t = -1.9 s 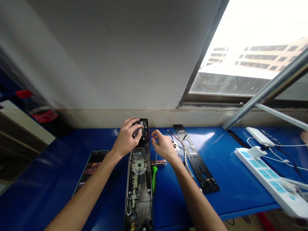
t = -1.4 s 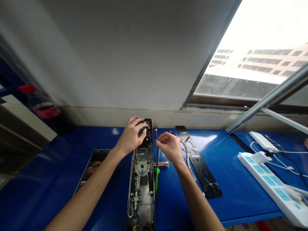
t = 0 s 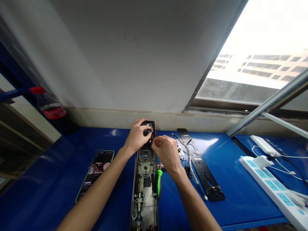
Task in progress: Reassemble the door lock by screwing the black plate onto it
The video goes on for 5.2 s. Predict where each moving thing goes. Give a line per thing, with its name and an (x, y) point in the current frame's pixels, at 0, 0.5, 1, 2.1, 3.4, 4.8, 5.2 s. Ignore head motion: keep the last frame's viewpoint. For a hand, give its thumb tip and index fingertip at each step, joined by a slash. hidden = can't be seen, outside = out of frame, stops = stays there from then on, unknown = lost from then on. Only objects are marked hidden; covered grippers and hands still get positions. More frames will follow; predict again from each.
left hand: (150, 132)/(153, 130) (150, 131)/(152, 128) (150, 131)/(153, 130) (148, 132)/(152, 128) (150, 155)/(156, 150) (166, 166)/(171, 164) (169, 157)/(173, 156)
right hand: (156, 143)/(152, 146) (156, 141)/(152, 144) (157, 138)/(154, 135) (156, 141)/(155, 136) (156, 174)/(157, 145) (181, 162)/(178, 156) (168, 149)/(164, 143)

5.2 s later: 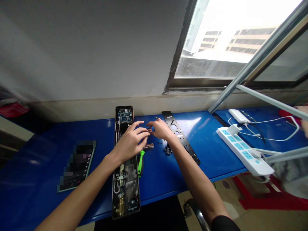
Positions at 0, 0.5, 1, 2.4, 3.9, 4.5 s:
small red circuit module: (150, 132) (147, 123) (123, 130) stops
short white ribbon cable: hidden hidden hidden (160, 125) (121, 116) (124, 124)
left hand: (146, 138)/(151, 136) (123, 126)/(128, 121) (119, 133)/(121, 123) (147, 134)/(151, 131) (120, 115)/(124, 113) (120, 117)/(132, 108)
right hand: (150, 132)/(146, 127) (147, 122)/(146, 121) (123, 130)/(121, 131) (160, 126)/(159, 125) (123, 118)/(122, 120) (129, 117)/(128, 119)

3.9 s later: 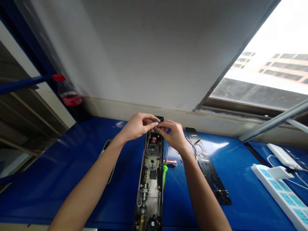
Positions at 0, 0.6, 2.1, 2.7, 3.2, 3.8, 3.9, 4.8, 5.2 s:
short white ribbon cable: (157, 125) (154, 133) (154, 132) (154, 132) (154, 132) (153, 132) (153, 132) (153, 132) (151, 130)
left hand: (158, 125)/(161, 123) (152, 125)/(164, 119) (155, 126)/(162, 117) (155, 126)/(163, 117) (156, 127)/(163, 117) (156, 126)/(163, 118) (157, 127)/(163, 119) (154, 127)/(163, 118) (147, 131)/(150, 122)
right hand: (158, 128)/(156, 129) (160, 127)/(158, 129) (161, 128)/(158, 129) (161, 129)/(159, 130) (161, 128)/(158, 129) (161, 128)/(160, 126) (161, 128)/(160, 126) (162, 129)/(161, 130) (152, 135)/(152, 133)

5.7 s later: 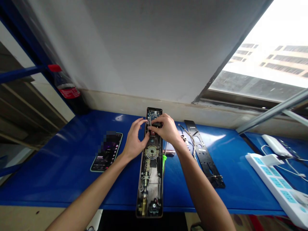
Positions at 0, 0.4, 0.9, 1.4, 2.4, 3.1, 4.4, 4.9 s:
left hand: (148, 132)/(148, 121) (150, 135)/(151, 124) (151, 137)/(152, 126) (151, 136)/(152, 127) (151, 135)/(153, 130) stops
right hand: (149, 127)/(150, 124) (152, 125)/(154, 124) (153, 126)/(155, 126) (153, 127)/(154, 126) (156, 131)/(154, 131) stops

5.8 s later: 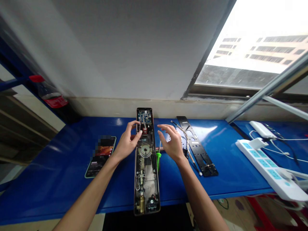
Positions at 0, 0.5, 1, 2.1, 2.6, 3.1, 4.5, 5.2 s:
green and black screwdriver: (158, 158) (158, 158) (158, 158) hidden hidden hidden (158, 158) (198, 136)
small black plastic cover: (185, 153) (185, 153) (187, 153) (149, 143) (146, 142) (148, 140) (147, 134) (147, 134)
left hand: (142, 132)/(140, 124) (163, 152)/(168, 150) (178, 161)/(179, 161) (135, 134)/(140, 128) (137, 135)/(141, 128) (137, 135)/(140, 127) (141, 136)/(143, 128) (162, 146)/(167, 144)
right hand: (161, 132)/(158, 128) (170, 161)/(166, 160) (184, 158)/(183, 160) (147, 141)/(147, 144) (144, 140)/(144, 142) (146, 138)/(145, 136) (159, 164)/(159, 172) (197, 139)/(198, 135)

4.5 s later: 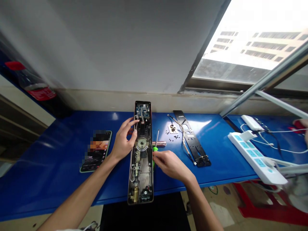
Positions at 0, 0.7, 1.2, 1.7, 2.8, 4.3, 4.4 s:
green and black screwdriver: (155, 151) (194, 129) (190, 131) (189, 130) (190, 128) (157, 104) (157, 103)
left hand: (137, 130)/(140, 122) (159, 139)/(163, 137) (160, 138)/(163, 137) (160, 139)/(162, 138) (153, 133)/(154, 131) (139, 133)/(141, 122) (138, 133)/(141, 122)
right hand: (155, 157)/(156, 165) (193, 132)/(194, 128) (190, 130)/(191, 129) (187, 130)/(188, 129) (189, 126)/(197, 122) (153, 106)/(154, 93) (153, 106)/(154, 93)

